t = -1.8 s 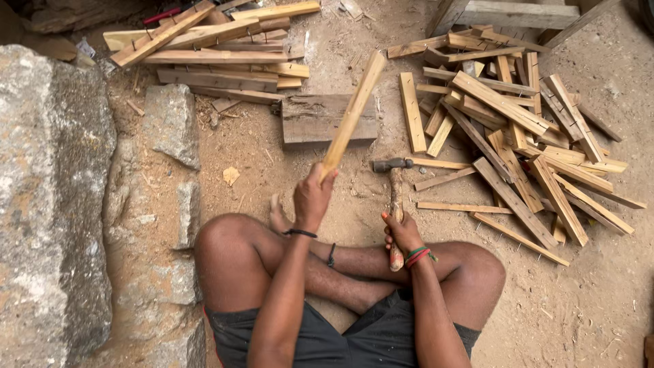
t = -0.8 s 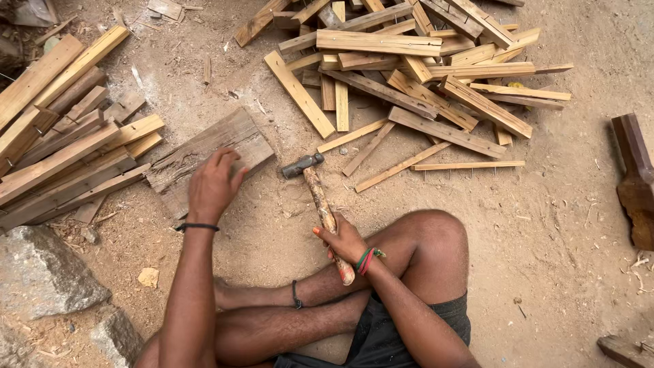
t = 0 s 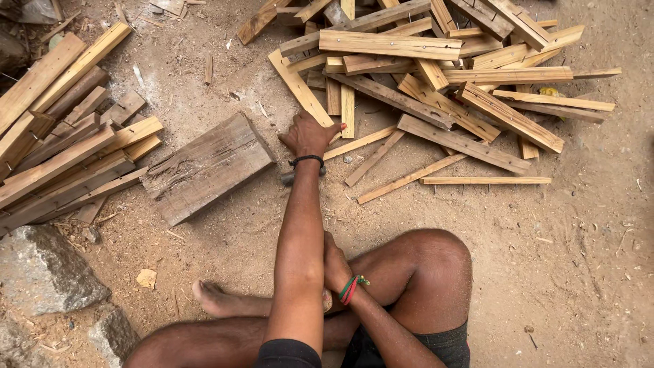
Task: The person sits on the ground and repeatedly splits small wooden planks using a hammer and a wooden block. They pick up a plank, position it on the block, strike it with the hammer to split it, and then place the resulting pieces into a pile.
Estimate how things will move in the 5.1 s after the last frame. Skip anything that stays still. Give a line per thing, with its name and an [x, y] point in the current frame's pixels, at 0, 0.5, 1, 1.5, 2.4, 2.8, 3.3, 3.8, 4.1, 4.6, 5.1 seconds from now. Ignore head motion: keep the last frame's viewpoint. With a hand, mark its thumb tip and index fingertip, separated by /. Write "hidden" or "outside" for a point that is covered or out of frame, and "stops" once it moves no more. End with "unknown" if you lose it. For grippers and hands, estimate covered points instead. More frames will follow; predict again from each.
ball-peen hammer with wooden handle: [321, 223] [316, 218] [317, 219] [311, 217] [358, 172] [281, 194] [289, 197] [313, 196] [287, 207] [298, 193] [318, 192]
short pale plank with nails: [304, 94] [292, 154] [282, 194] [269, 194] [268, 204] [268, 207] [269, 208] [269, 208] [272, 213] [269, 210] [267, 199]
left hand: [340, 128]/[306, 122] [297, 187]/[270, 181] [292, 237]/[286, 232] [287, 236]/[278, 232] [287, 238]/[286, 238] [286, 236]/[285, 236] [288, 240]/[288, 242] [288, 242]/[286, 244] [288, 240]/[287, 243] [287, 243]/[286, 243] [289, 234]/[288, 236]
right hand: [305, 254]/[317, 232] [305, 244]/[315, 236] [314, 230]/[315, 233] [319, 240]/[313, 242] [329, 260]/[345, 249] [299, 262]/[307, 245] [312, 246]/[323, 236] [322, 256]/[336, 245] [311, 269]/[322, 247] [320, 242]/[334, 231] [333, 245]/[342, 234]

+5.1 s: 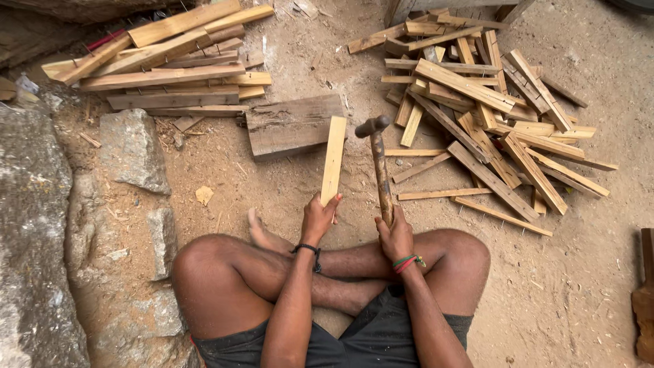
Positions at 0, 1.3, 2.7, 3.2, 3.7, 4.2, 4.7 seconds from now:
ball-peen hammer with wooden handle: [380, 167] [359, 175] [372, 167] [360, 174] [397, 191] stops
short pale plank with nails: [333, 162] [342, 148] [341, 156] [338, 142] [299, 150] [334, 177] [336, 183]
left hand: [342, 197]/[336, 201] [341, 177]/[333, 181] [344, 175]/[339, 180] [340, 176]/[335, 181] [325, 171]/[330, 173] [344, 191]/[333, 173] [308, 193]/[303, 176]
right hand: [378, 216]/[388, 209] [372, 217]/[383, 206] [379, 211]/[390, 204] [367, 226]/[380, 218] [389, 216]/[393, 219] stops

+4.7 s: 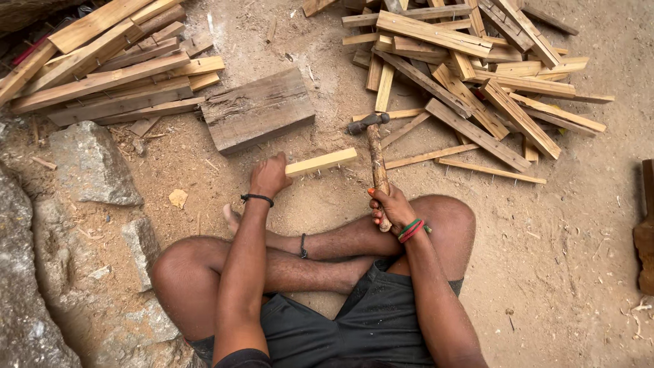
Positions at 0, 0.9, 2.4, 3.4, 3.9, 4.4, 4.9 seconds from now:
ball-peen hammer with wooden handle: [377, 162] [370, 160] [405, 139] [353, 142] [376, 121] [390, 126] [406, 120]
short pale plank with nails: [315, 164] [297, 143] [309, 155] [307, 153] [303, 152] [313, 148] [309, 123]
left hand: [287, 178]/[280, 161] [291, 156]/[297, 166] [306, 166]/[312, 175] [302, 164]/[307, 173] [297, 159]/[303, 174] [305, 162]/[308, 168] [304, 129]/[309, 143]
right hand: [370, 190]/[376, 190] [364, 199]/[370, 195] [377, 203]/[391, 202] [354, 193]/[367, 187] [361, 186]/[375, 183] [379, 187]/[389, 188] [381, 178]/[389, 181]

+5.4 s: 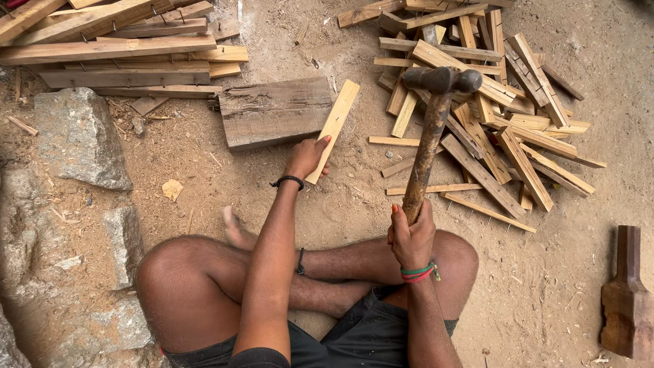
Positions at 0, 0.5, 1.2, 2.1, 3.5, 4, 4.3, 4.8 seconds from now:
ball-peen hammer with wooden handle: [429, 141] [459, 127] [401, 126] [438, 127] [366, 144] [362, 145] [410, 137] [372, 158]
right hand: [396, 205]/[404, 207] [413, 198]/[423, 199] [385, 193]/[394, 192] [405, 193]/[413, 198] [370, 199]/[380, 196] [368, 196]/[377, 197] [388, 200]/[400, 204] [367, 206]/[381, 205]

